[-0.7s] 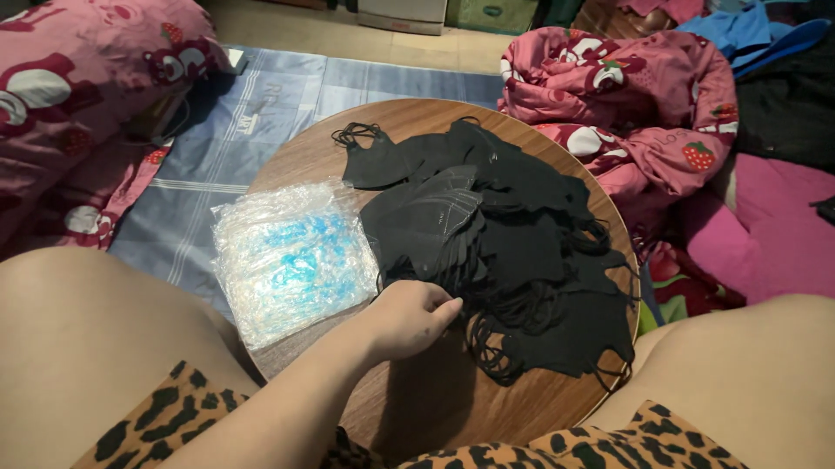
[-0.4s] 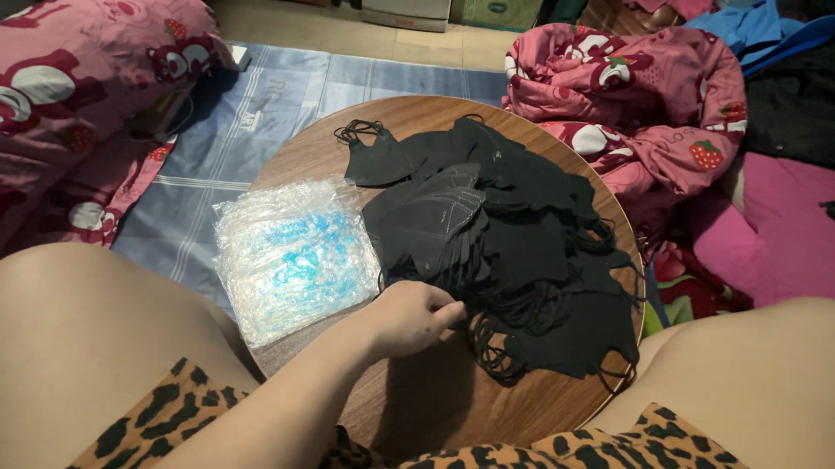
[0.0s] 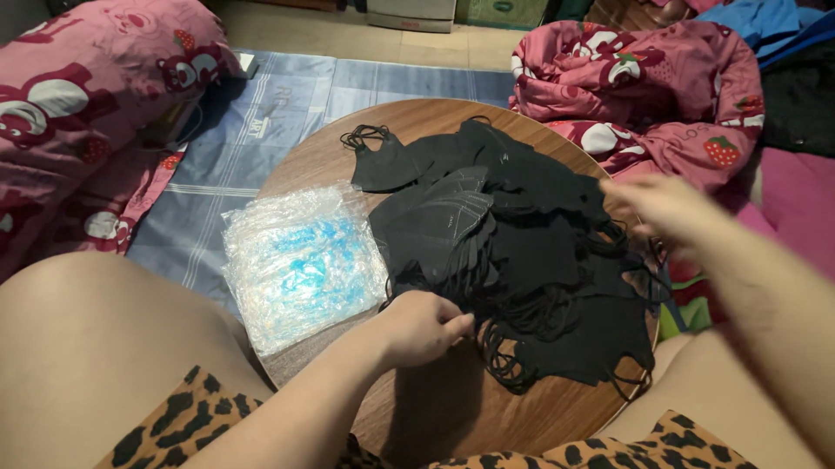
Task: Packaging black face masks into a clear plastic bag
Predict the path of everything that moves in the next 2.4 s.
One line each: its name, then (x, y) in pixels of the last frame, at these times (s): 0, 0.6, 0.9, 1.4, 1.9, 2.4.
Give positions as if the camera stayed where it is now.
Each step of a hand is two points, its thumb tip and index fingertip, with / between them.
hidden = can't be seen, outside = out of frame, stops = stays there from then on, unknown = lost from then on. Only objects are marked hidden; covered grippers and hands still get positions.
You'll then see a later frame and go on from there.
black face mask: (558, 189) (557, 189) (584, 142) (544, 242) (541, 247) (499, 278)
left hand: (473, 319)/(461, 342) (470, 321)/(458, 343) (474, 322)/(459, 343) (497, 319)/(493, 339) (486, 248)/(494, 258) (500, 262)/(511, 289)
right hand: (607, 184)/(610, 192) (554, 196)/(580, 192) (626, 121)/(628, 123) (536, 208)/(540, 177) (546, 194)/(551, 181) (484, 220)/(478, 223)

